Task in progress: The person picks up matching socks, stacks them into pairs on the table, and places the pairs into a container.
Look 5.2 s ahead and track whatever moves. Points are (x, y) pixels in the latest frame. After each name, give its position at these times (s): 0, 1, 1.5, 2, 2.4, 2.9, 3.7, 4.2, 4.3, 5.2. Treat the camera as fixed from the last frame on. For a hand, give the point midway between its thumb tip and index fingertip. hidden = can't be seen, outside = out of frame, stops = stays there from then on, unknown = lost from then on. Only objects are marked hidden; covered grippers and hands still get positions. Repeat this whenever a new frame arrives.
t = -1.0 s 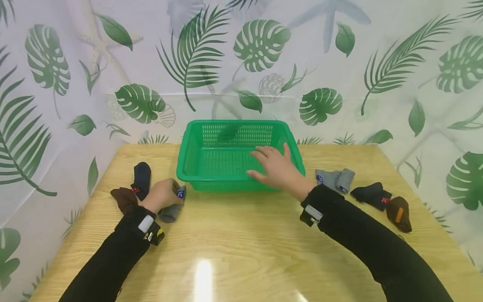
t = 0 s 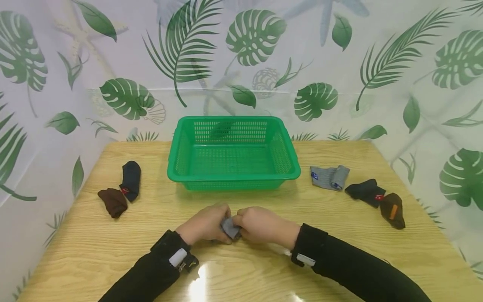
gray sock with blue logo: (230, 229) (242, 225) (242, 223) (241, 221) (240, 220) (231, 218) (230, 216) (230, 216) (231, 216) (231, 225)
left hand: (240, 224) (241, 222) (234, 220) (232, 225) (234, 228) (217, 225) (201, 223) (200, 222) (200, 222) (199, 204)
right hand: (246, 222) (258, 212) (266, 222) (268, 221) (262, 219) (264, 219) (271, 220) (276, 222) (276, 221) (273, 198)

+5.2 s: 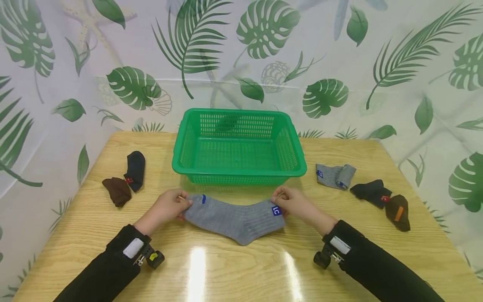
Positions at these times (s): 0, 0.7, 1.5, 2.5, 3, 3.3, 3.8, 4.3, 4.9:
gray sock with blue logo: (336, 176) (336, 176) (336, 176) (335, 172) (317, 193) (305, 207) (299, 209) (264, 202) (258, 229)
left hand: (204, 198) (242, 236) (219, 219) (225, 218) (225, 219) (227, 219) (233, 211) (248, 208) (248, 244)
right hand: (277, 194) (248, 240) (267, 217) (320, 182) (312, 202) (302, 218) (307, 204) (302, 182) (289, 213)

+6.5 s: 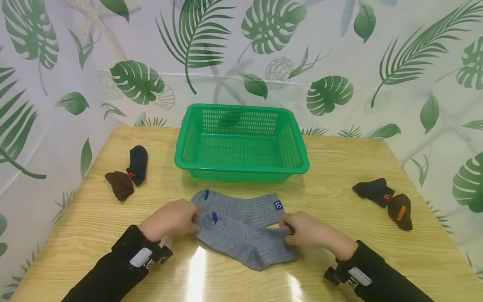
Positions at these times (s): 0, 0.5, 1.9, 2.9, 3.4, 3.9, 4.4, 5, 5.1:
gray sock with blue logo: (244, 242) (239, 209) (239, 208) (240, 208) (237, 209) stops
left hand: (206, 219) (211, 193) (212, 200) (239, 213) (229, 211) (233, 207) (244, 202) (233, 202) (230, 202)
right hand: (288, 227) (283, 195) (284, 201) (263, 213) (258, 220) (257, 216) (245, 211) (255, 210) (259, 208)

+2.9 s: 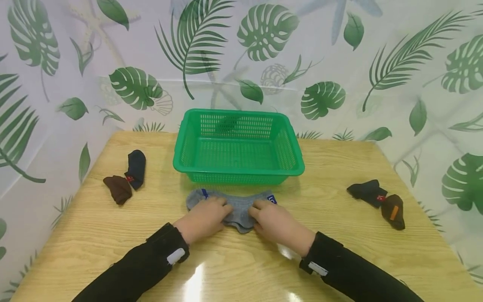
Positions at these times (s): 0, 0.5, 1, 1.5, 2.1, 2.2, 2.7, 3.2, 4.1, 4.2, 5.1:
gray sock with blue logo: (235, 224) (235, 224) (235, 224) hidden hidden hidden hidden hidden hidden hidden (232, 212)
left hand: (236, 215) (226, 213) (230, 209) (241, 204) (231, 205) (227, 204) (219, 206) (219, 208) (202, 192) (202, 197) (204, 199)
right hand: (260, 214) (255, 221) (254, 218) (242, 213) (252, 212) (256, 210) (263, 210) (266, 211) (280, 201) (280, 203) (279, 199)

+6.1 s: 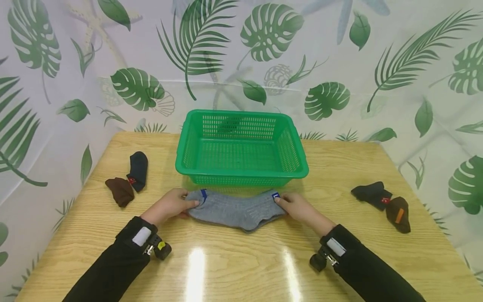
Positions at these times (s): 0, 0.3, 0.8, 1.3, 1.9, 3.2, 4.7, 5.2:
gray sock with blue logo: (237, 221) (238, 222) (241, 192) (251, 156) (243, 158) (237, 168) stops
gray sock with blue logo: (236, 210) (237, 209) (240, 180) (239, 143) (240, 147) (238, 158) stops
black sock with red logo: (371, 194) (371, 194) (371, 194) (371, 194) (371, 194) (371, 194) (361, 193) (345, 194)
left hand: (208, 199) (208, 196) (205, 171) (217, 135) (225, 138) (227, 157) (241, 176) (239, 195)
right hand: (282, 199) (282, 196) (291, 171) (278, 137) (271, 146) (264, 157) (354, 177) (332, 195)

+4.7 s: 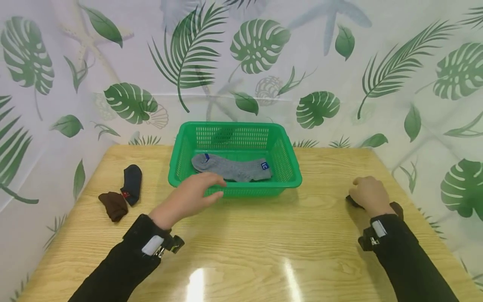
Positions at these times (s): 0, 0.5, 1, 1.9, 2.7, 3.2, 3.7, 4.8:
black sock with red logo: (355, 199) (338, 200) (285, 212) (247, 222) (240, 222) (234, 224) (233, 222) (227, 220)
left hand: (234, 186) (232, 205) (237, 209) (250, 211) (240, 217) (229, 210) (227, 220) (222, 227)
right hand: (348, 182) (327, 202) (278, 218) (258, 207) (262, 220) (262, 225) (261, 226) (252, 230)

